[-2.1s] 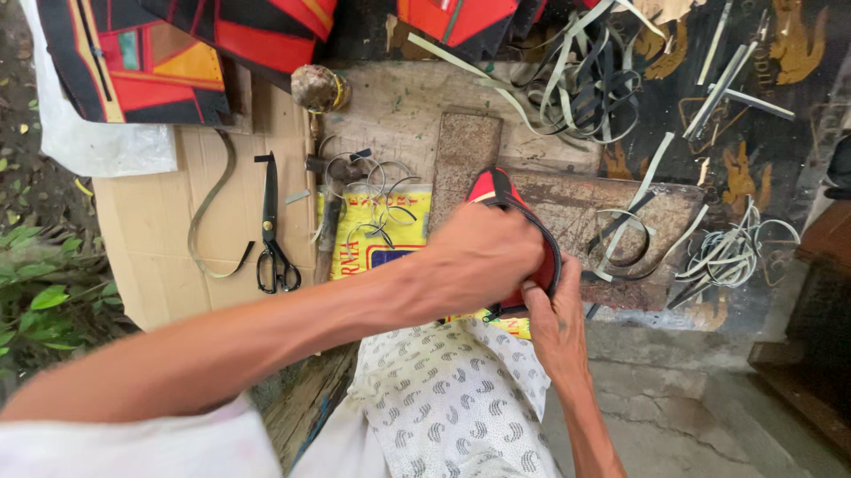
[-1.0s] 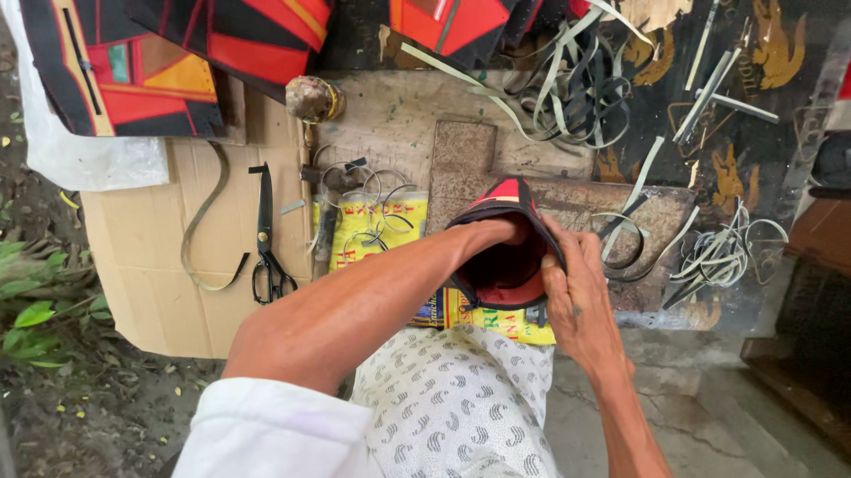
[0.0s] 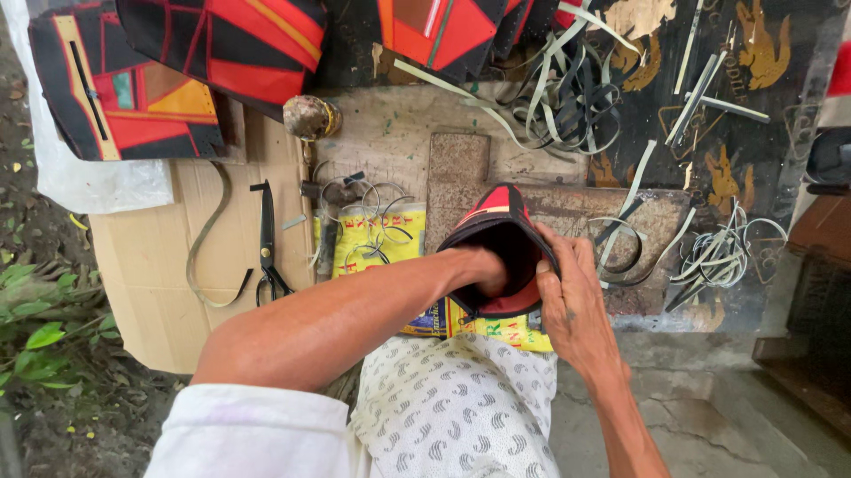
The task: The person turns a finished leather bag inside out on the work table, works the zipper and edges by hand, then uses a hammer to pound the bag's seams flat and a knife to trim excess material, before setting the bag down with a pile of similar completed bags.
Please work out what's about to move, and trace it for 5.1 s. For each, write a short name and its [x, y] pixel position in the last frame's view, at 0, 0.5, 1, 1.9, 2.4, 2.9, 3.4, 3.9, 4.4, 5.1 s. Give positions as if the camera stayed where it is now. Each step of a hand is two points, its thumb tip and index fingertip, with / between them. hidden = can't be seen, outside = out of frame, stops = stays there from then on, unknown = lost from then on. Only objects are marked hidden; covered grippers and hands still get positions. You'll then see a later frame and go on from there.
red and black patchwork leather bag: [500, 254] [498, 250] [499, 253] [498, 254] [495, 253] [492, 251] [493, 253] [493, 253] [492, 264] [484, 266]
left hand: [520, 265]/[529, 257] [520, 264]/[531, 254] [518, 262]/[531, 251] [521, 256]/[535, 242] [514, 252]/[527, 237] [512, 253]/[528, 237] [512, 254]/[528, 240] [513, 253]/[530, 239] [516, 253]/[531, 241] [505, 249]/[520, 239]
right hand: [546, 266]/[541, 223] [546, 264]/[540, 219] [546, 268]/[540, 225] [539, 264]/[534, 225] [533, 256]/[528, 221] [534, 254]/[528, 221] [534, 254]/[530, 219] [537, 255]/[533, 220] [537, 267]/[522, 237] [513, 266]/[506, 236]

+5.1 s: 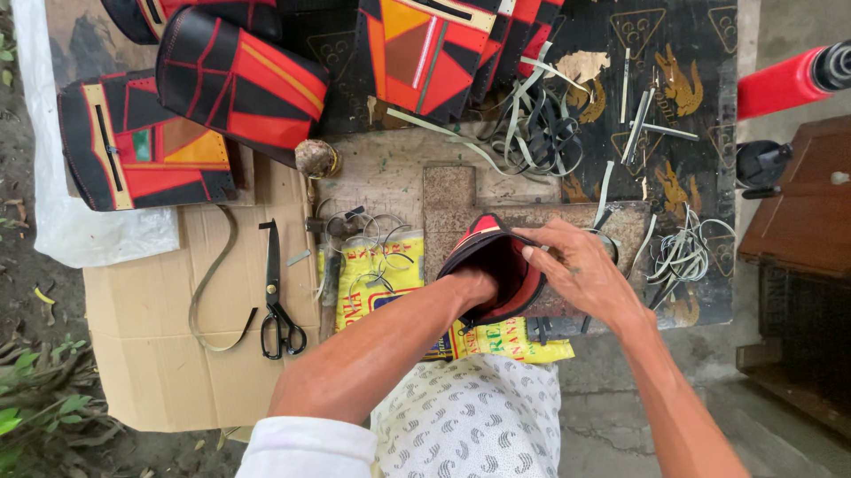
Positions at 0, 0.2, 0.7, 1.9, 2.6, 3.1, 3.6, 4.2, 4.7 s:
red and black patchwork leather bag: [493, 271] [492, 268] [491, 268] [498, 269] [491, 267] [488, 270] [500, 260] [520, 257] [515, 280]
left hand: [505, 261]/[517, 252] [508, 259]/[514, 253] [508, 261]/[512, 253] [512, 265]/[514, 260] [502, 269]/[504, 265] [502, 271]/[503, 269] [472, 209]/[467, 192] [493, 253]/[494, 241] [489, 259]/[496, 244]
right hand: [528, 253]/[517, 230] [528, 251]/[517, 228] [528, 250]/[518, 229] [538, 249]/[527, 224] [537, 250]/[524, 224] [535, 251]/[523, 226] [534, 251]/[523, 224] [524, 310]/[505, 292] [479, 276]/[468, 266]

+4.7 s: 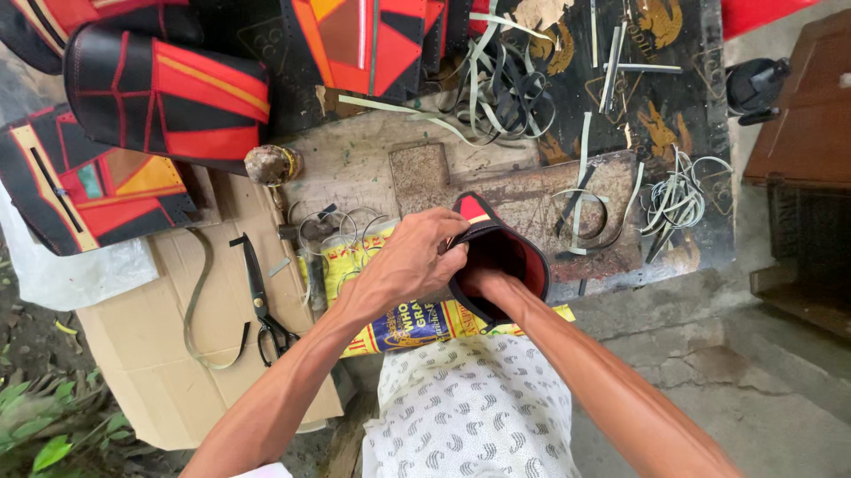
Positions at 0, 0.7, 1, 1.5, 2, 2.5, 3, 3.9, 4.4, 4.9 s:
red and black patchwork leather bag: [497, 262] [490, 262] [490, 262] [482, 263] [481, 259] [487, 263] [486, 270] [461, 262] [491, 243] [501, 245]
ball-peen hammer: [314, 268] [314, 268] [314, 268] [314, 268] [314, 268] [314, 268] [314, 268] [321, 246] [337, 239] [331, 225]
left hand: [460, 250]/[467, 230] [450, 251]/[456, 227] [448, 250]/[455, 228] [438, 251]/[443, 229] [436, 247]/[441, 225] [446, 249]/[443, 242] [448, 257]/[441, 252] [318, 265]/[311, 258] [335, 268]/[322, 260] [331, 252]/[322, 252]
right hand: [463, 259]/[452, 249] [457, 258]/[448, 247] [459, 257]/[451, 246] [451, 256]/[446, 245] [453, 258]/[448, 246] [460, 254]/[456, 241] [459, 257]/[457, 245] [461, 320]/[449, 297] [478, 291]/[477, 279] [484, 286]/[489, 273]

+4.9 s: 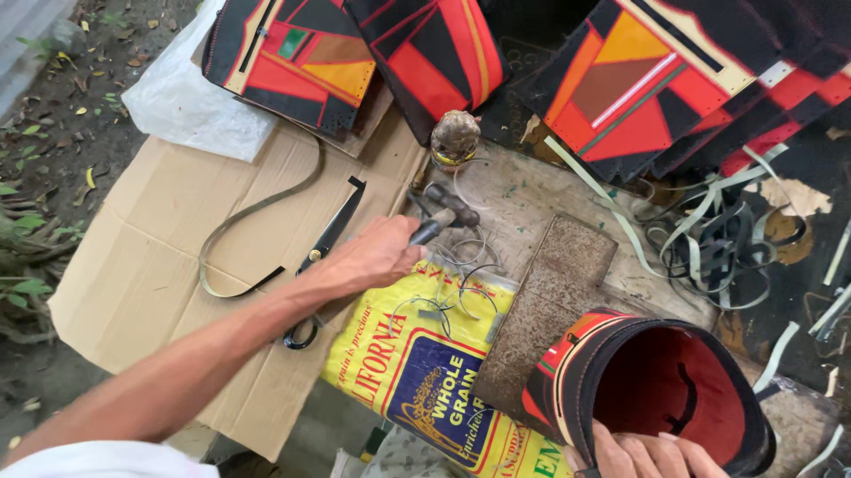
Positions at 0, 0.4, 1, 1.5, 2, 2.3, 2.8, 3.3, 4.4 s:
red and black patchwork leather bag: [649, 396] [652, 411] [645, 415] [637, 401] [643, 417] [662, 434] [626, 416] [652, 400] [664, 412]
ball-peen hammer: [422, 235] [407, 234] [476, 186] outside [833, 366] [749, 381] [735, 362] [754, 323] [732, 453]
left hand: [418, 251]/[404, 245] [398, 270]/[393, 245] [539, 153]/[541, 124] unknown
right hand: [582, 437]/[603, 423] [594, 455]/[619, 429] outside/[605, 454] [580, 475]/[589, 430] outside/[613, 447] outside/[635, 450] outside/[600, 445] [637, 474]/[648, 445] outside/[631, 477]

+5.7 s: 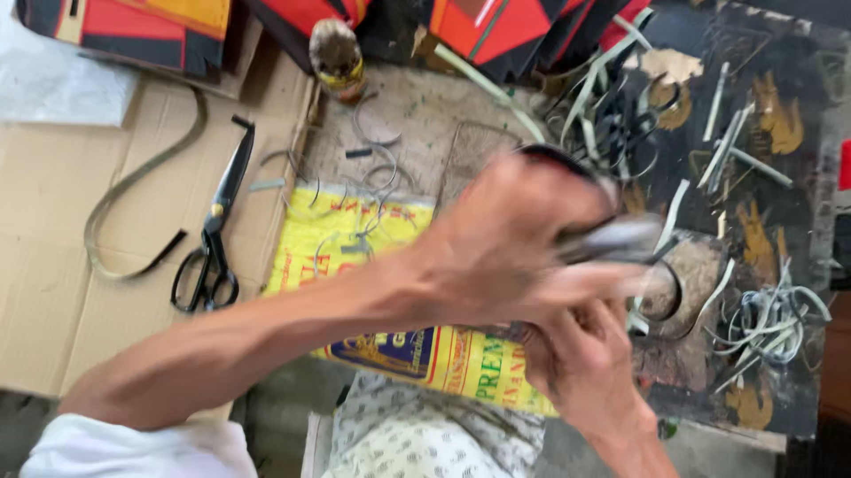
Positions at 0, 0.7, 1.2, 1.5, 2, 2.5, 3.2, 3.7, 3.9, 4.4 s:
red and black patchwork leather bag: [548, 219] [515, 269] [506, 267] [502, 264] [497, 290] [540, 184] [489, 270] [474, 225] [458, 264] [454, 276]
ball-peen hammer: [598, 242] [596, 187] [593, 168] [589, 167] [586, 196] [580, 253] [414, 258] [442, 327] [412, 365] [414, 389]
left hand: [637, 286]/[567, 255] [628, 223]/[596, 201] [637, 196]/[627, 162] [648, 202]/[626, 160] [609, 232]/[590, 194] [597, 305]/[551, 267] [473, 289]/[473, 211] [437, 343]/[438, 325] [493, 294]/[499, 268] [461, 327]/[469, 301]
right hand: [533, 329]/[521, 305] [528, 309]/[527, 281] [520, 304]/[520, 276] [520, 302]/[518, 271] [535, 323]/[518, 287] [525, 327]/[517, 305] [540, 212]/[529, 169] [516, 284]/[535, 220] [486, 335]/[512, 282] [440, 258]/[519, 169]

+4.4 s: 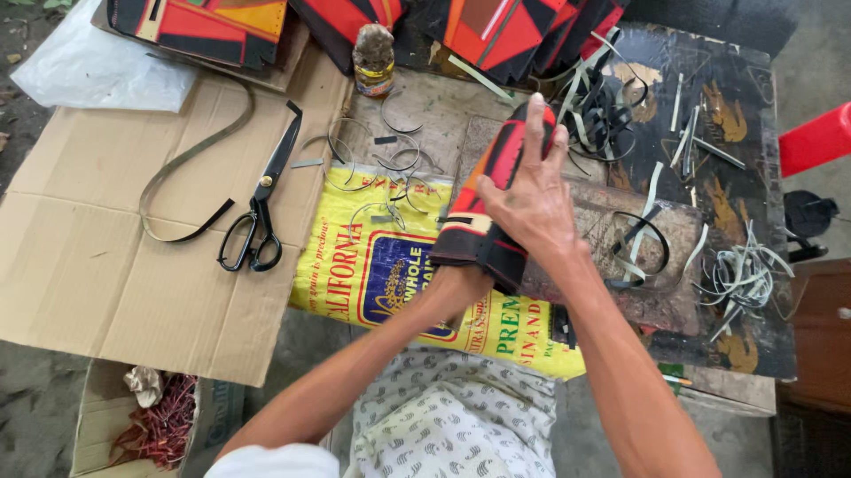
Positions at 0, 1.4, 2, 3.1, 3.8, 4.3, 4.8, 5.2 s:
red and black patchwork leather bag: [495, 202] [477, 209] [486, 173] [491, 150] [487, 153] [484, 150] [490, 152] [495, 161]
ball-peen hammer: [453, 323] [414, 284] [425, 242] [438, 242] [437, 245] [438, 242] [447, 229] [453, 233]
left hand: [494, 263]/[499, 240] [420, 297]/[422, 263] [432, 254]/[429, 232] [412, 286]/[411, 258] [416, 290]/[415, 249] [425, 276]/[423, 238] [457, 231]/[457, 212] [465, 246]/[464, 242]
right hand: [483, 187]/[548, 106] [477, 185]/[527, 93] [484, 153]/[543, 59] [476, 131]/[517, 35] [474, 130]/[517, 35] [474, 137]/[511, 41] [481, 138]/[522, 39] [494, 99]/[523, 45]

